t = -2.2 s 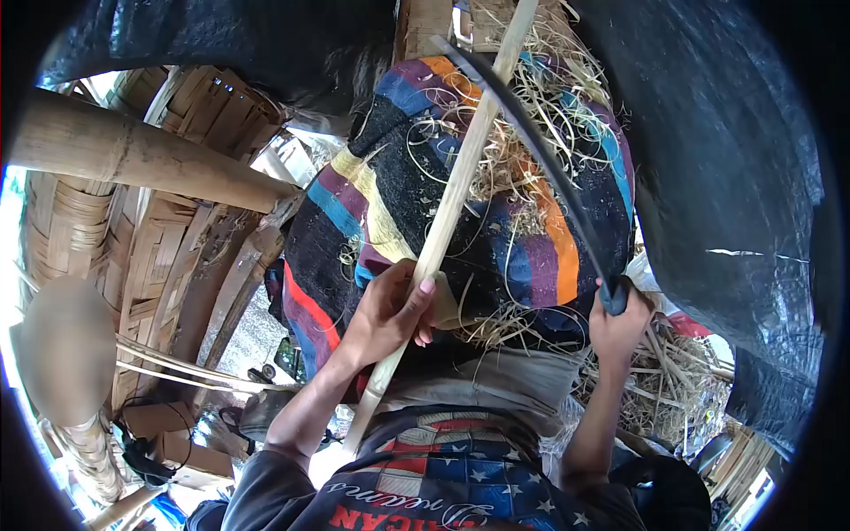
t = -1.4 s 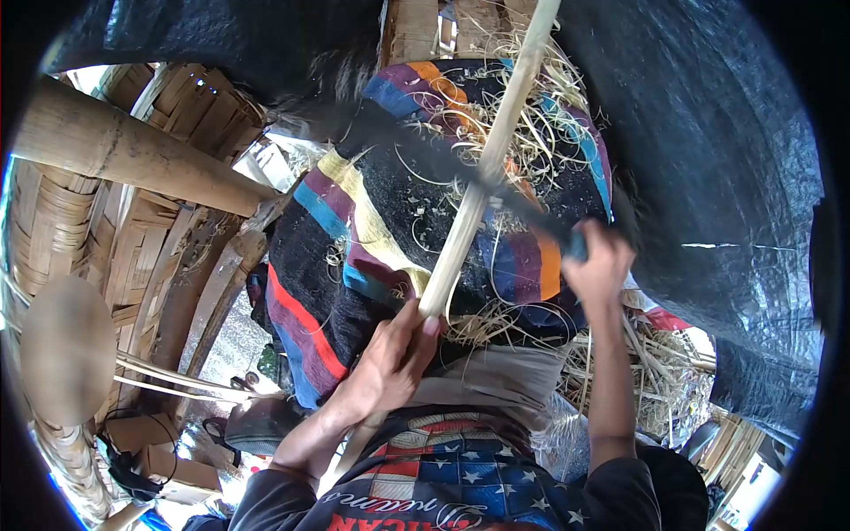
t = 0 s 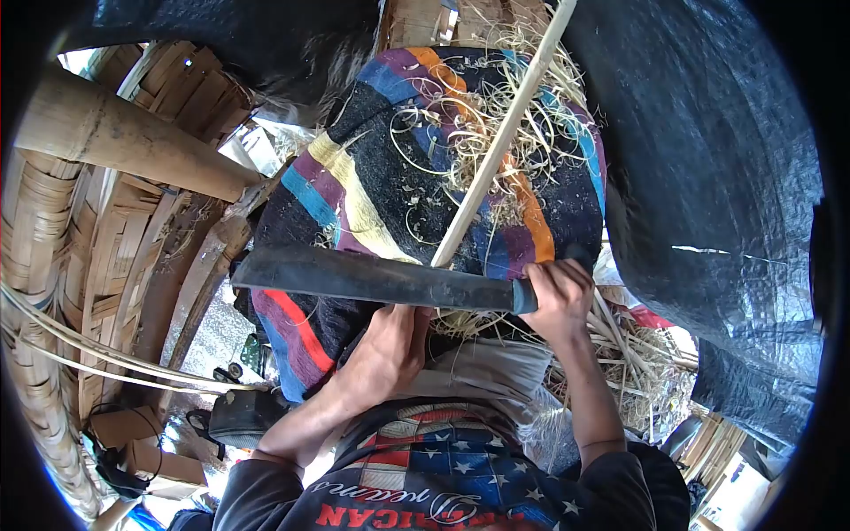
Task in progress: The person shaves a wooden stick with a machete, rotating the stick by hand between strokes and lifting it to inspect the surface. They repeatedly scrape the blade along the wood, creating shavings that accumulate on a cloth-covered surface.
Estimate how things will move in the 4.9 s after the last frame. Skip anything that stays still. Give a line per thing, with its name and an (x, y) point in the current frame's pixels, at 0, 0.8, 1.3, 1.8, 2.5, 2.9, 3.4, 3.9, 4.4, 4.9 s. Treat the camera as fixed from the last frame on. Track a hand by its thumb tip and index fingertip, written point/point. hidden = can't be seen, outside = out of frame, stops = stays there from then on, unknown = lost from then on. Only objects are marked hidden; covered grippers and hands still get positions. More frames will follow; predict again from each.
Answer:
pale wooden stick: (457, 228) (451, 255) (458, 244) (458, 228) (451, 245) (451, 205) (459, 236) (438, 224) (454, 234) (454, 219)
machete: (405, 283) (516, 131) (450, 212) (466, 173) (501, 138) (429, 224) (531, 114) (389, 275) (498, 133) (423, 253)
left hand: (429, 312)/(428, 289) (421, 332)/(422, 322) (418, 324)/(420, 326) (422, 326)/(432, 336) (416, 338)/(424, 347) (414, 298)/(433, 309) (414, 339)/(431, 347) (414, 297)/(430, 307) (421, 318)/(435, 329) (416, 307)/(429, 320)
right hand: (514, 281)/(534, 275) (589, 215)/(601, 188) (557, 231)/(571, 221) (562, 246)/(572, 231) (576, 221)/(583, 213) (530, 267)/(544, 263) (585, 221)/(593, 207) (510, 286)/(522, 274) (567, 233)/(579, 209) (551, 248)/(556, 243)

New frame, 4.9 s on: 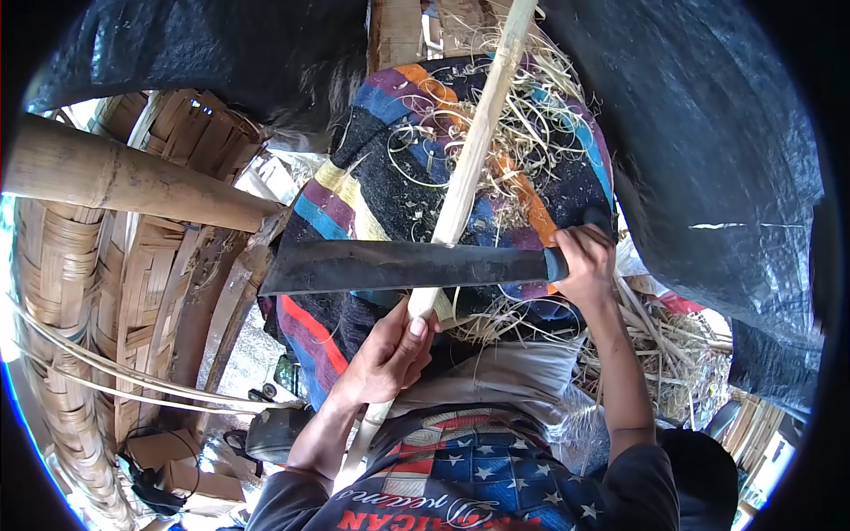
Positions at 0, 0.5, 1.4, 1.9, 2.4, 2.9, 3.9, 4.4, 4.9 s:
pale wooden stick: (450, 228) (450, 238) (457, 232) (448, 241) (461, 258) (457, 245) (447, 241) (449, 247) (438, 229)
machete: (432, 264) (517, 127) (432, 289) (512, 122) (452, 216) (417, 300) (475, 156) (515, 122) (506, 151)
left hand: (421, 316)/(437, 328) (420, 336)/(436, 343) (433, 324)/(443, 324) (426, 339)/(437, 344) (435, 362)/(436, 350) (432, 346)/(440, 345) (418, 353)/(432, 361) (416, 369)/(424, 373) (415, 365)/(422, 372)
right hand: (556, 245)/(560, 240) (598, 209)/(607, 191) (554, 244)/(562, 240) (596, 219)/(602, 191) (562, 238)/(576, 230) (535, 286)/(550, 280) (572, 237)/(578, 212) (593, 215)/(601, 181) (597, 222)/(607, 199)

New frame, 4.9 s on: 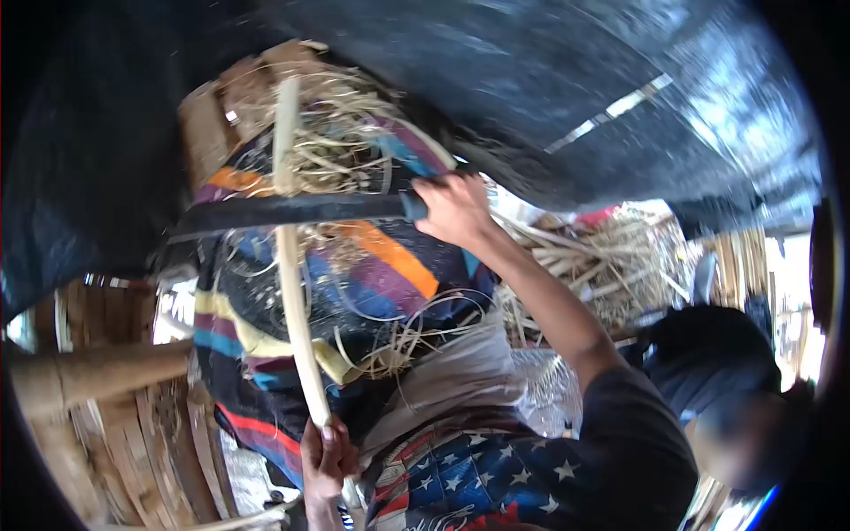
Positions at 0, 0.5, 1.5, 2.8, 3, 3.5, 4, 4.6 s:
pale wooden stick: (295, 305) (288, 333) (277, 334) (292, 351) (294, 347) (301, 355) stops
machete: (312, 208) (314, 218) (293, 212) (321, 226) (320, 227) (334, 261) (347, 280) (358, 266)
multicolored striped cloth: (339, 279) (339, 279) (339, 279) (339, 279) (339, 279) (339, 279) (330, 293) (315, 306)
left hand: (326, 425)/(340, 426) (335, 436)/(353, 436) (332, 422)/(352, 414) (335, 428)/(359, 420) (320, 414)/(355, 413) (250, 423)/(248, 416) (238, 433)/(248, 430) (290, 476)/(284, 463)
right hand: (428, 216)/(424, 190) (420, 204)/(415, 187) (403, 205)/(398, 185) (422, 224)/(414, 202) (422, 225)/(413, 205) (442, 252)/(429, 232) (448, 282)/(443, 263) (453, 287)/(442, 261)

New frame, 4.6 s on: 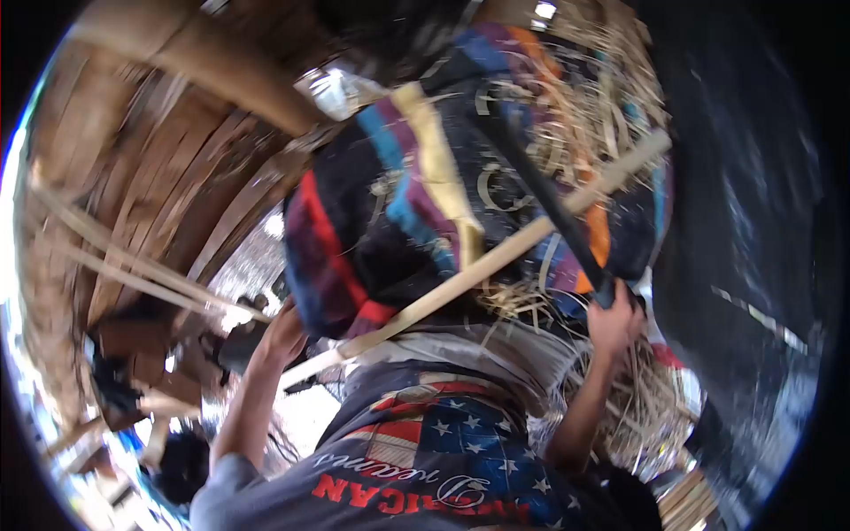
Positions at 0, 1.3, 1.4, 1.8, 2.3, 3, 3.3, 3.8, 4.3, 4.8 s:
pale wooden stick: (471, 275) (497, 249) (491, 254) (483, 217) (480, 192) (507, 180) (503, 185) (500, 189) hidden hidden
machete: (555, 210) (545, 213) (543, 208) (552, 201) (526, 166) (506, 191) (527, 142) (565, 100) (538, 108) (530, 136)
multicolored striped cloth: (458, 192) (508, 203) (508, 202) (523, 204) (498, 190) (480, 164) (477, 167) (475, 170) hidden hidden
left hand: (312, 305)/(316, 288) (386, 326)/(398, 299) (392, 332)/(402, 305) (380, 345)/(392, 319) (410, 327)/(419, 307) (418, 322)/(434, 287) (424, 321)/(439, 281) (421, 320)/(434, 278) unknown
right hand: (599, 301)/(613, 277) (597, 305)/(607, 287) (592, 305)/(602, 287) (599, 302)/(613, 285) (614, 249)/(628, 223) (621, 200)/(624, 186) (621, 202)/(625, 176) (649, 177)/(653, 155) (632, 182)/(635, 154) (628, 179)/(631, 159)

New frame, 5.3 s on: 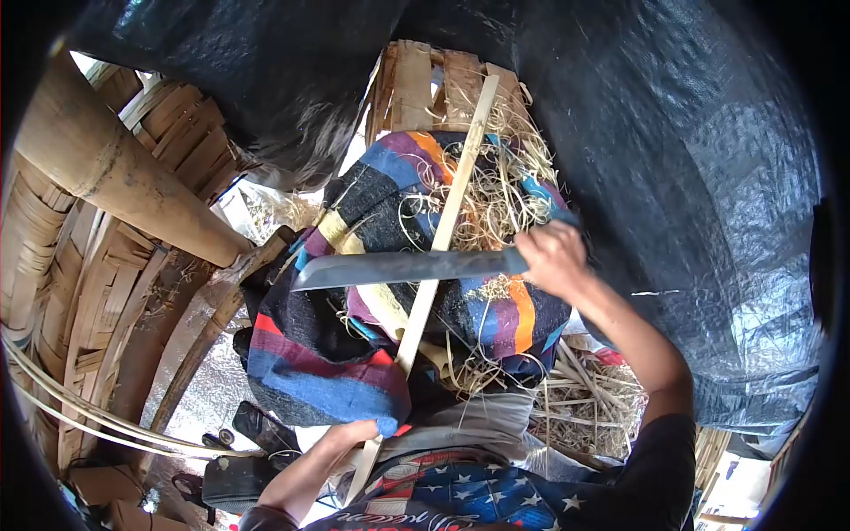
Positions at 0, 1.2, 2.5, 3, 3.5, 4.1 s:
machete: (428, 265) (505, 160) (486, 159) (510, 102) (479, 133) (540, 109)
right hand: (532, 246)/(531, 240) (553, 214)/(547, 202) (568, 203)/(564, 180) (572, 155)/(574, 138) (560, 173)/(558, 152) (578, 151)/(579, 143)

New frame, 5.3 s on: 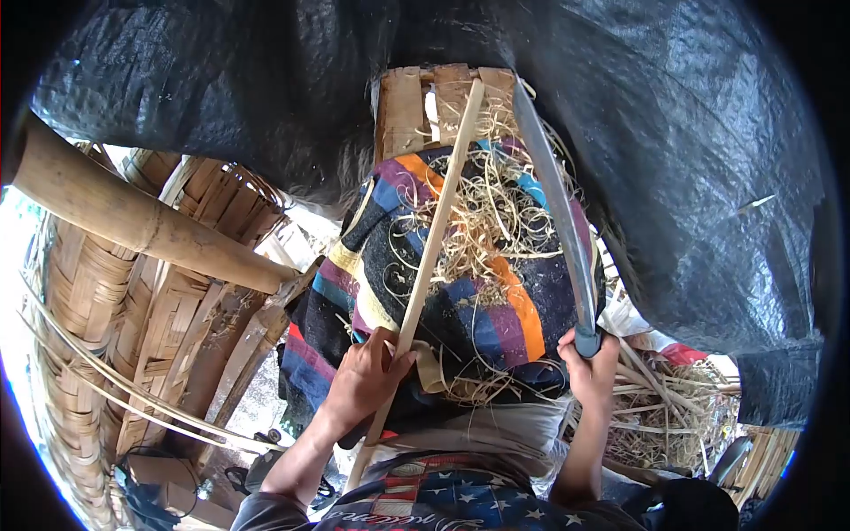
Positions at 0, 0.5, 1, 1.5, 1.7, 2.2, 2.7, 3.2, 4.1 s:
pale wooden stick: (421, 285) (410, 291) (440, 313) (443, 318) (436, 317) (423, 328) (392, 327) (398, 310) (419, 307)
machete: (562, 219) (450, 244) (380, 374) (395, 363) (402, 352) (492, 231) (534, 250) (528, 271) (551, 249)
left hand: (412, 355)/(391, 343) (399, 392)/(407, 384) (426, 398)/(436, 385) (426, 384)/(437, 373) (420, 388)/(430, 385) (402, 407)/(410, 406) (385, 402)/(361, 413) (407, 341)/(389, 347) (403, 346)/(433, 358)
right hand: (567, 343)/(566, 342) (532, 365)/(536, 356) (496, 368)/(507, 353) (518, 324)/(516, 322) (533, 313)/(533, 306) (565, 316)/(572, 291) (574, 340)/(583, 326) (557, 351)/(576, 328) (557, 335)/(565, 345)

